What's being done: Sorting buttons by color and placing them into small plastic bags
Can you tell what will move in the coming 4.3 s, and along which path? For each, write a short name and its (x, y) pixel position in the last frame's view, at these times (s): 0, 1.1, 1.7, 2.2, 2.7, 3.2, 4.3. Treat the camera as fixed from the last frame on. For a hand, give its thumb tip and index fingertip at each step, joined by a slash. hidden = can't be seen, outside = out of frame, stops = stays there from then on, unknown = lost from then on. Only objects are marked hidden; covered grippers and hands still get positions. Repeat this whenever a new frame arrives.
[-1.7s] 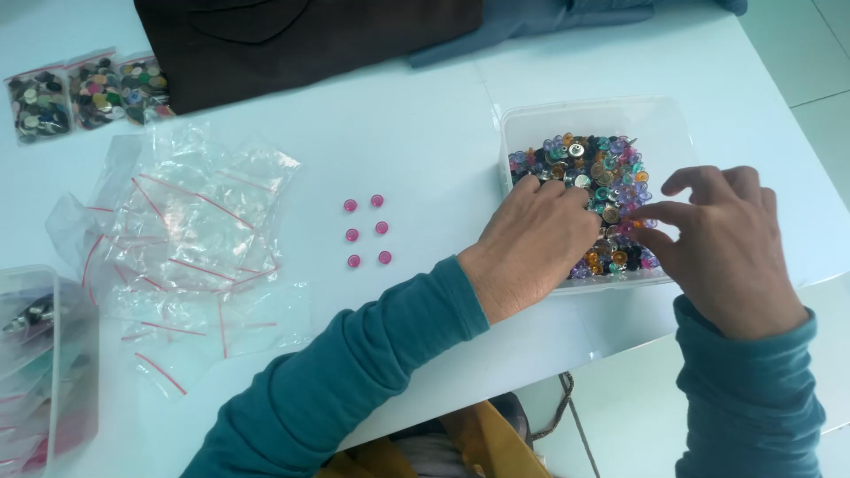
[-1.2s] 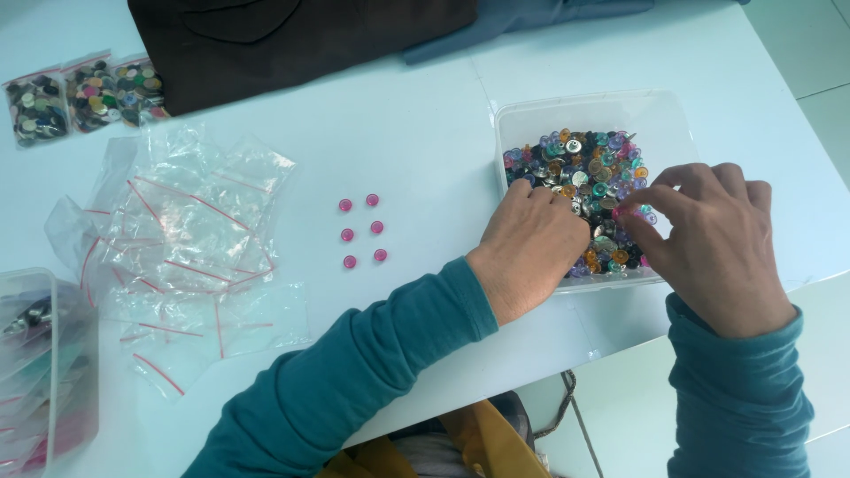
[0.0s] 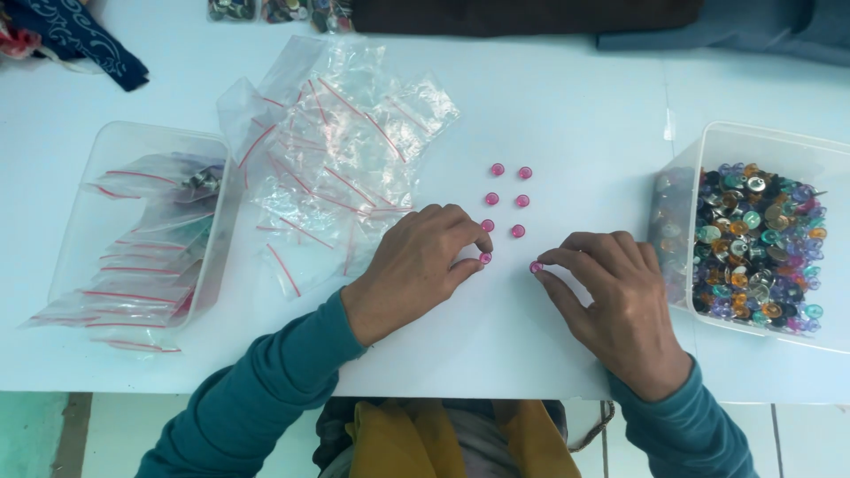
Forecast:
round pink button: (537, 267) hidden (513, 260) stops
left hand: (479, 261)/(485, 250) (632, 268)/(628, 251) (785, 234)/(783, 223) (778, 191)/(787, 192) (769, 200)/(767, 204) (739, 235)/(731, 220) (345, 275)/(349, 268)
right hand: (539, 274)/(546, 260) (672, 295)/(685, 277) (789, 270)/(799, 243) (779, 261)/(792, 247) (783, 251)/(790, 246) (797, 261)/(811, 260) (415, 287)/(416, 254)

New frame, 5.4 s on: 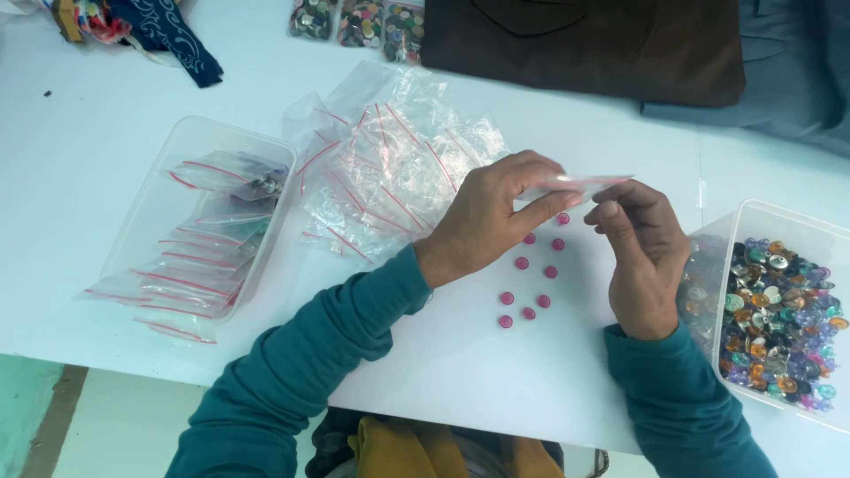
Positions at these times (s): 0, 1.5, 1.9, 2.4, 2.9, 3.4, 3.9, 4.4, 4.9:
small clear zip bag with red seal: hidden (530, 226) (547, 234) (541, 221) (544, 231) (535, 235) (533, 237) (532, 217) (524, 210)
crinkled clear zip bag with red seal: (582, 189) (476, 152) stops
left hand: (572, 196)/(570, 187) (533, 211)/(513, 222) (540, 207)/(519, 229) (536, 214)/(521, 206) (555, 273)/(575, 208) (552, 274)/(562, 229) (546, 277)/(558, 233) (543, 248)/(549, 198) (538, 246)/(545, 193)
right hand: (609, 204)/(608, 189) (544, 250)/(546, 220) (550, 246)/(554, 247) (541, 251)/(551, 235) (555, 261)/(554, 256) (550, 262)/(548, 252) (546, 275)/(540, 248) (576, 216)/(583, 202) (545, 215)/(546, 217)

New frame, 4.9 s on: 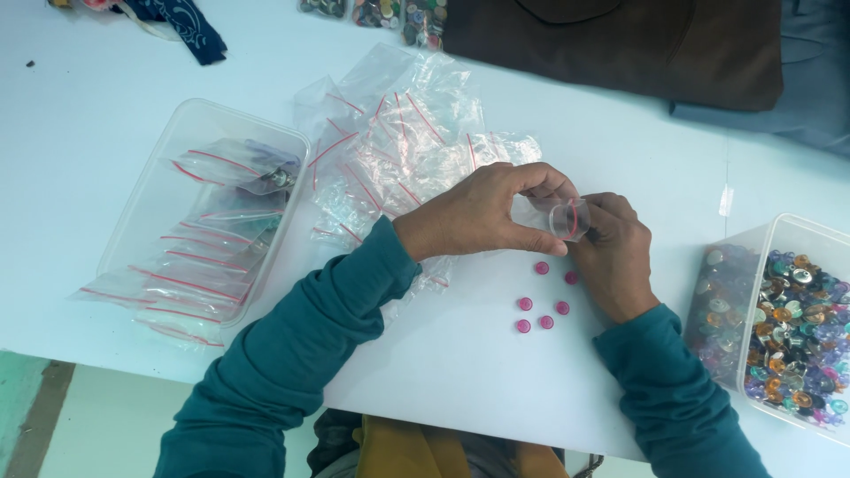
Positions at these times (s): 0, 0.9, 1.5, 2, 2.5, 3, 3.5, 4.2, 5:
round pink button: (577, 248) (577, 248) (577, 248) (572, 251) (581, 241) (592, 229) (599, 241) hidden hidden
round pink button: (541, 268) (541, 268) (541, 268) (541, 268) (541, 268) (541, 268) (541, 268) (541, 268) (594, 240)
right hand: (562, 217)/(563, 219) (584, 243)/(597, 218) (593, 240)/(607, 218) (560, 253)/(574, 239) (549, 250)/(556, 247) (589, 239)/(602, 217) (586, 246)/(600, 224) (561, 289)/(558, 252) (592, 252)/(599, 227)

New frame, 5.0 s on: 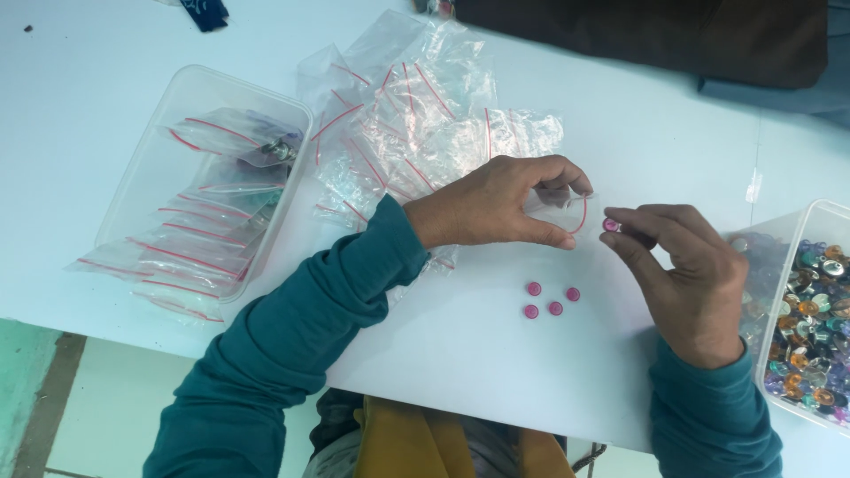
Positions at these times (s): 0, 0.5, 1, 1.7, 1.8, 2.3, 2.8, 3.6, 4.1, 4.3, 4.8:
small clear zip bag with red seal: (559, 212) (560, 216) (560, 213) (562, 213) (563, 216) (567, 229) (565, 231) (565, 192) (572, 213) (577, 233) (577, 239)
round pink button: (555, 308) (555, 308) (555, 308) (553, 329) (552, 332) (619, 252) (613, 254) hidden hidden hidden hidden
left hand: (573, 247)/(584, 199) (575, 250)/(588, 202) (571, 249)/(584, 198) (571, 247)/(582, 198) (573, 252)/(584, 202) (576, 267)/(592, 217) (574, 268)/(590, 220) (579, 228)/(586, 177) (580, 249)/(594, 195) (580, 270)/(600, 217) (579, 277)/(602, 223)
right hand: (607, 239)/(616, 213) (598, 239)/(610, 211) (612, 242)/(612, 229) (533, 350)/(529, 345) (545, 342)/(538, 337) (606, 258)/(615, 237) (599, 259)/(609, 235) (518, 329)/(512, 295) (574, 297)/(572, 284) (618, 268)/(632, 254) (615, 263)/(626, 250)

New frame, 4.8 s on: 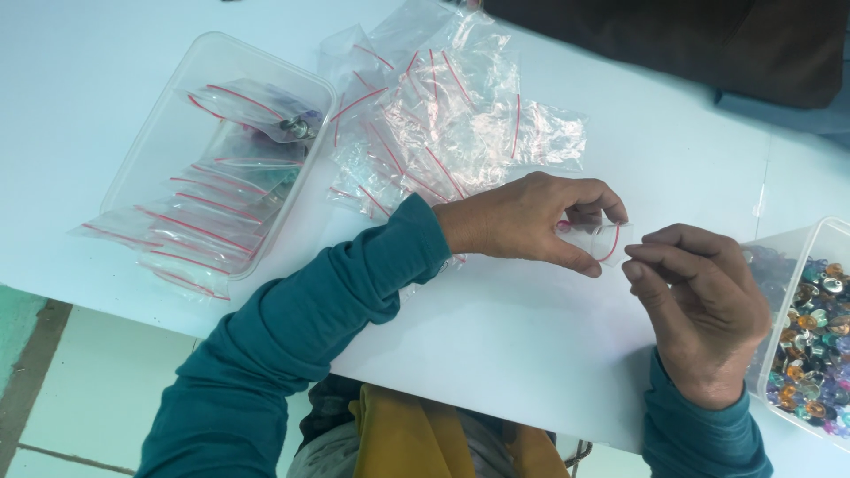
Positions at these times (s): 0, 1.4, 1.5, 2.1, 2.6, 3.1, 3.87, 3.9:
small clear zip bag with red seal: (592, 239) (586, 217) (607, 212) (645, 193) (653, 200) (635, 209) (629, 212) (628, 215)
left hand: (593, 277)/(618, 224) (598, 165)/(642, 185) (603, 166)/(641, 165) (596, 227)/(615, 189) (608, 211)/(597, 208) (611, 228)/(608, 218) (621, 235)/(602, 240) (621, 237)/(602, 242)
right hand: (628, 265)/(641, 252) (575, 254)/(578, 237) (586, 247)/(592, 224) (637, 218)/(634, 207) (616, 230)/(621, 224) (628, 229)/(634, 234) (627, 220)/(619, 223) (634, 218)/(626, 223)

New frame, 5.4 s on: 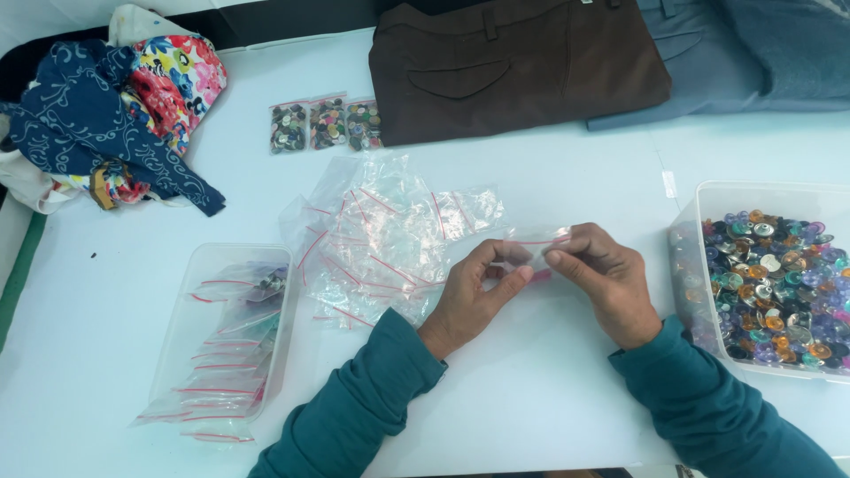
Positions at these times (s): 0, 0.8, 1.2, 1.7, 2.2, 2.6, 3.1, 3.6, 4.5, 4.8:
small clear zip bag with red seal: (538, 256) (530, 260) (522, 251) (531, 262) (524, 276) (538, 271) (541, 267) (538, 262) (521, 250) (425, 260)
left hand: (532, 269)/(526, 260) (528, 269)/(518, 271) (521, 260)/(514, 262) (530, 273)/(514, 277) (536, 281)/(529, 264) (528, 277)/(526, 274) (520, 265)/(520, 265) (525, 266)/(518, 259) (418, 307)/(411, 239) (185, 366)/(198, 328)
right hand: (550, 254)/(548, 254) (517, 284)/(516, 271) (551, 253)/(547, 254) (555, 258)/(545, 246) (550, 268)/(548, 264) (541, 276)/(540, 269) (514, 289)/(517, 276) (509, 286)/(507, 281) (532, 263)/(530, 263) (434, 268)/(435, 270)

